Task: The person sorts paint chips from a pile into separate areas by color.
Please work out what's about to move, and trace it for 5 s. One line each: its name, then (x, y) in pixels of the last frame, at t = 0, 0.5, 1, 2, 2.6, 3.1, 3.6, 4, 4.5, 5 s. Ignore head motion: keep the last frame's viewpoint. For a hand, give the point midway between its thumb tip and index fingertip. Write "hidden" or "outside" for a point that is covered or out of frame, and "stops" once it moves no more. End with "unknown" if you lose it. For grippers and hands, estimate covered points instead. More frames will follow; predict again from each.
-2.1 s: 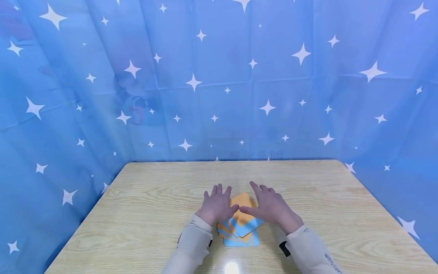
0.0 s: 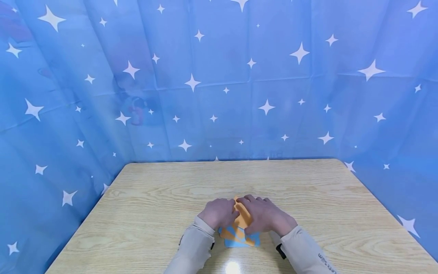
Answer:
orange paint chip: (240, 213) (239, 209) (238, 206) (232, 199) (222, 195) (200, 198) (188, 206) (187, 211) (188, 215) (187, 216)
left hand: (241, 212) (242, 212) (241, 209) (233, 202) (223, 198) (201, 202) (189, 210) (188, 215) (190, 219) (194, 217)
right hand: (246, 216) (247, 212) (246, 210) (242, 202) (232, 197) (208, 200) (196, 208) (195, 214) (197, 220) (198, 216)

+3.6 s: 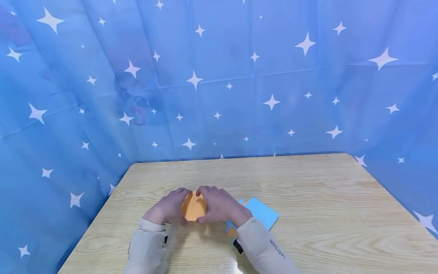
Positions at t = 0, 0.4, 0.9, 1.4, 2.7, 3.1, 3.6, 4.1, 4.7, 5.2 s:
orange paint chip: (194, 206) (192, 210) (193, 212) (193, 214) stops
left hand: (194, 210) (194, 215) (196, 218) (200, 216) (253, 211) (255, 217) (256, 217) (255, 217) (255, 218) (254, 212)
right hand: (202, 208) (201, 213) (203, 220) (204, 216) (259, 210) (257, 215) (257, 215) (254, 217) (254, 219) (252, 207)

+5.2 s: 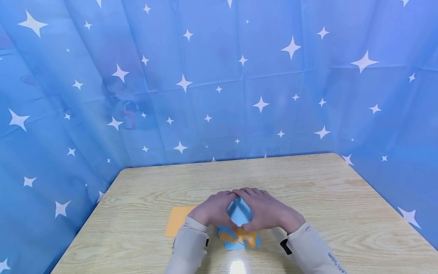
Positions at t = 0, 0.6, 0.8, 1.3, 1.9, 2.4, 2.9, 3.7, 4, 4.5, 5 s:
blue paint chip: (240, 211) (235, 199) (236, 196) (244, 192) (261, 186) (278, 190) (286, 198) (287, 209) (288, 209) (281, 209) (281, 209)
left hand: (245, 213) (236, 200) (237, 196) (247, 194) (264, 189) (280, 193) (291, 204) (293, 217) (292, 217) (272, 203) (252, 204)
right hand: (243, 209) (243, 197) (245, 194) (254, 191) (272, 185) (287, 190) (296, 200) (299, 212) (294, 210) (276, 200) (258, 200)

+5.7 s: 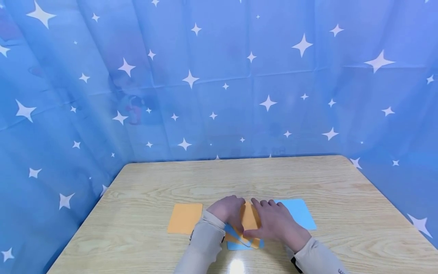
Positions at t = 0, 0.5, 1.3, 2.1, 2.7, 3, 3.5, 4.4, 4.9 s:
orange paint chip: (250, 218) (250, 226) (251, 228) (250, 206) (235, 201) (229, 205) (211, 206) (201, 210) (201, 213)
left hand: (250, 219) (245, 226) (251, 224) (247, 205) (235, 200) (226, 202) (209, 205) (199, 209) (199, 214)
right hand: (253, 216) (252, 227) (253, 227) (254, 203) (243, 199) (233, 200) (215, 202) (203, 208) (203, 214)

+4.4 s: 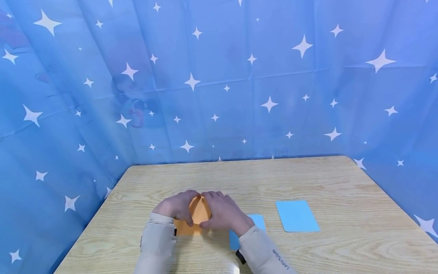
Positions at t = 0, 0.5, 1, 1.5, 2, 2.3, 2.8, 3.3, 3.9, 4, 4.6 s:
left hand: (202, 211) (202, 215) (202, 218) (205, 216) (210, 204) (214, 198) (229, 205) (246, 217) (247, 226) stops
right hand: (205, 209) (205, 215) (207, 219) (207, 221) (218, 205) (225, 197) (241, 199) (256, 211) (254, 228) stops

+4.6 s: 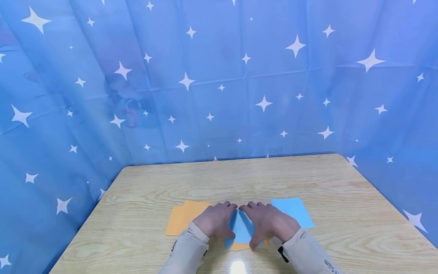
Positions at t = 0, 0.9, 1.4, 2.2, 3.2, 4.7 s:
blue paint chip: (242, 227) (244, 224) (245, 220) (250, 207) (263, 204) (287, 207)
left hand: (241, 223) (244, 224) (245, 221) (250, 207) (260, 204) (288, 210)
right hand: (251, 229) (251, 226) (250, 223) (257, 209) (266, 206) (295, 209)

